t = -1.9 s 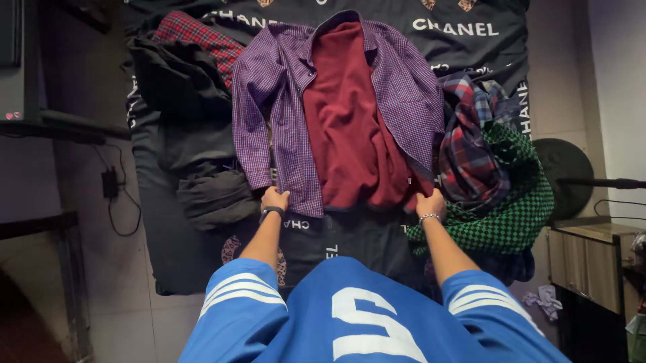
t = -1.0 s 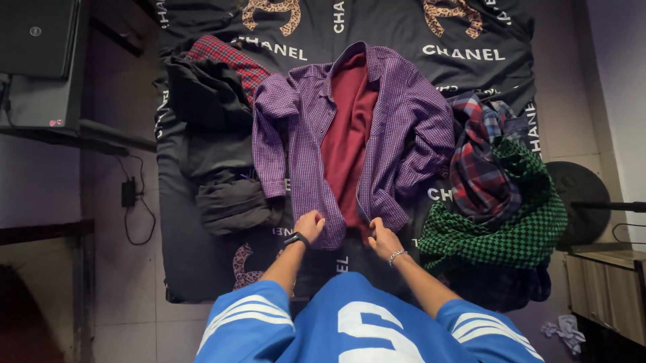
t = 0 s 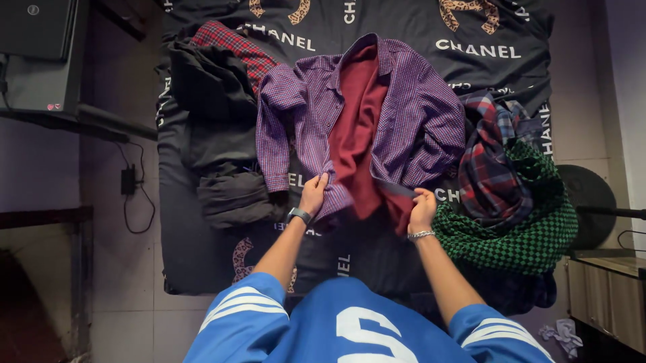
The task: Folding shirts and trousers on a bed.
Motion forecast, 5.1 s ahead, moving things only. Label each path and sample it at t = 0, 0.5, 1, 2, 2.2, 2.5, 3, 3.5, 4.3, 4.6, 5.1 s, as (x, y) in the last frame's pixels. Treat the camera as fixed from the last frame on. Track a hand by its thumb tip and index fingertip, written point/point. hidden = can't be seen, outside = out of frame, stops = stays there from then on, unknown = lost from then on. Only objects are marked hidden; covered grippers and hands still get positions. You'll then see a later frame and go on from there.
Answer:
left hand: (326, 175)/(327, 185) (360, 194)/(353, 190) (309, 233)/(302, 221) (345, 231)/(346, 200) (341, 212)/(343, 205) (346, 223)/(345, 218) (327, 151)/(318, 140) (332, 107)/(326, 105) (342, 180)/(326, 195) (343, 180)/(326, 192) (351, 189)/(344, 195)
right hand: (416, 197)/(417, 190) (347, 213)/(353, 192) (373, 223)/(376, 219) (449, 162)/(443, 167) (479, 150)/(471, 156) (388, 163)/(391, 167) (350, 192)/(366, 184) (350, 194)/(365, 187) (348, 191)/(353, 187) stops

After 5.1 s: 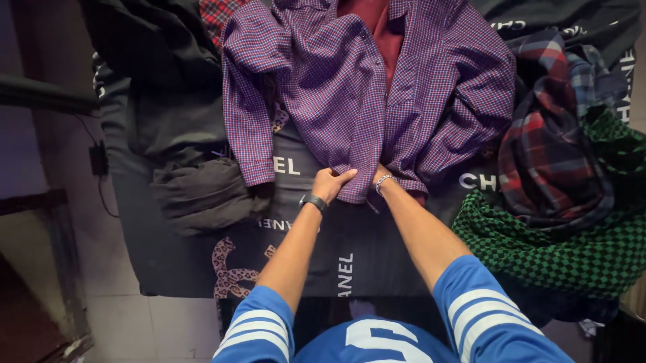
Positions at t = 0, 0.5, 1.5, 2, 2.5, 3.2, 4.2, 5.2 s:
purple checked shirt with red lining: (365, 89) (365, 84) (366, 101) (366, 107) (365, 116) (365, 119) (361, 120) (362, 124)
left hand: (354, 172)/(345, 179) (340, 171)/(334, 172) (352, 192)/(352, 186) (368, 243)/(365, 259) (330, 203)/(324, 178) (345, 223)/(349, 215) (345, 223)/(352, 200) (355, 183)/(349, 179)
right hand: (352, 172)/(355, 168) (358, 163)/(363, 153) (396, 181)/(392, 176) (383, 189)/(385, 183) (378, 187)/(376, 194) (393, 185)/(383, 187) (379, 185)/(372, 189) (365, 175)/(372, 180)

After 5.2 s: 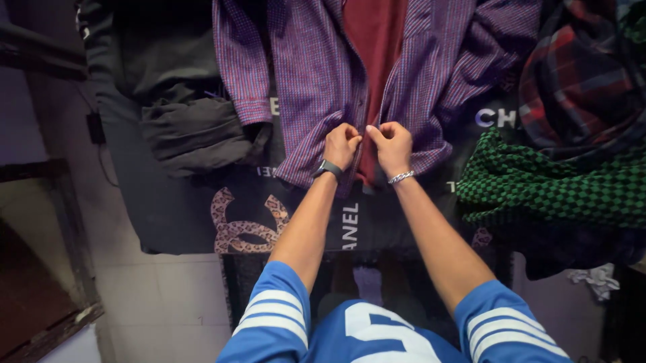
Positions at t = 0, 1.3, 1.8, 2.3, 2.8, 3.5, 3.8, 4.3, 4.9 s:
left hand: (359, 138)/(353, 135) (353, 131)/(357, 129) (354, 130)/(355, 127) (354, 131)/(352, 123) (355, 129)/(357, 124) (352, 126)/(349, 118) stops
right hand: (370, 127)/(377, 133) (366, 133)/(362, 131) (356, 134)/(363, 131) (359, 133)/(364, 129) (358, 135)/(362, 128) (359, 131)/(361, 126) (358, 129)/(363, 133) (359, 128)/(361, 134) (365, 127)/(364, 132)

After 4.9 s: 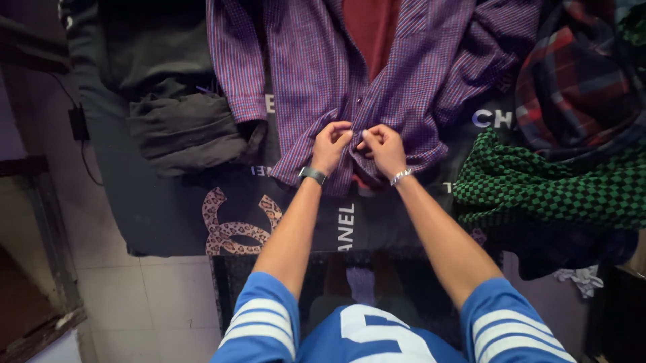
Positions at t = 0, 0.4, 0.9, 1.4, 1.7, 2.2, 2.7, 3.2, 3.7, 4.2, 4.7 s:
purple checked shirt with red lining: (363, 71) (371, 68) (383, 74) (374, 84) (378, 83) (385, 85) (372, 87) (366, 88) (367, 87) (361, 76) (355, 82)
left hand: (352, 133)/(351, 123) (304, 142)/(289, 132) (281, 161)/(280, 159) (296, 197)/(287, 174) (299, 194)/(288, 185) (298, 200)/(294, 184) (303, 217)/(287, 206) (343, 85)/(329, 85) outside outside outside
right hand: (365, 132)/(364, 137) (440, 144)/(470, 133) (477, 156)/(484, 153) (435, 190)/(458, 186) (434, 191)/(457, 182) (462, 197)/(465, 188) (437, 173)/(455, 172) (428, 127)/(432, 128) (421, 126)/(425, 133) stops

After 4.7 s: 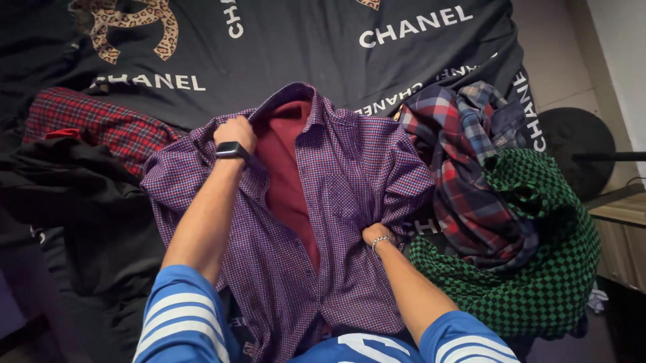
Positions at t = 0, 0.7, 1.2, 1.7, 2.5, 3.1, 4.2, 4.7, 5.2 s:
purple checked shirt with red lining: (301, 214) (303, 209) (304, 208) (307, 200) (309, 196) (310, 212) stops
left hand: (248, 124)/(241, 124) (297, 132)/(289, 124) (302, 119)/(293, 107) (300, 238)/(260, 209) (305, 273)/(298, 260) (326, 305)/(325, 294) (323, 262)/(320, 259) stops
right hand: (368, 229)/(374, 232) (371, 229)/(376, 232) (373, 231)/(378, 232) (375, 231)/(380, 231) (377, 240)/(382, 247) (326, 269)/(336, 258) (328, 260)/(330, 258) (329, 262)/(328, 257) (319, 268)/(325, 262)

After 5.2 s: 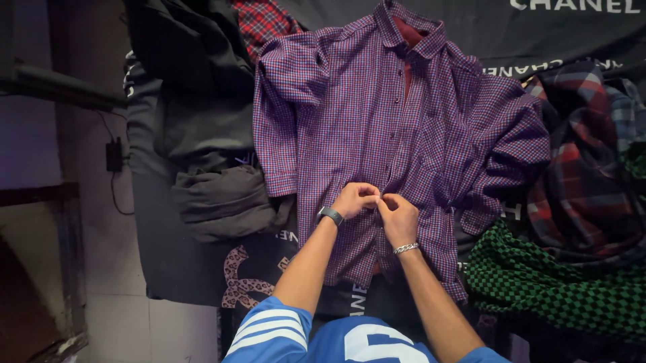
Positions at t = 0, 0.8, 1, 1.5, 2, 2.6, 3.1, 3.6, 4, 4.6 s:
purple checked shirt with red lining: (389, 143) (385, 146) (384, 147) (381, 151) (383, 161) (374, 186) outside hidden (356, 125) (361, 142)
left hand: (378, 198)/(379, 197) (381, 198)/(377, 194) (377, 194)/(376, 192) (372, 195)/(373, 188) (323, 197)/(306, 186) (305, 240)/(305, 235) outside unknown
right hand: (379, 199)/(384, 196) (383, 201)/(383, 198) (380, 199)/(383, 196) (381, 199)/(380, 203) (421, 209)/(448, 204) (436, 252)/(435, 242) unknown

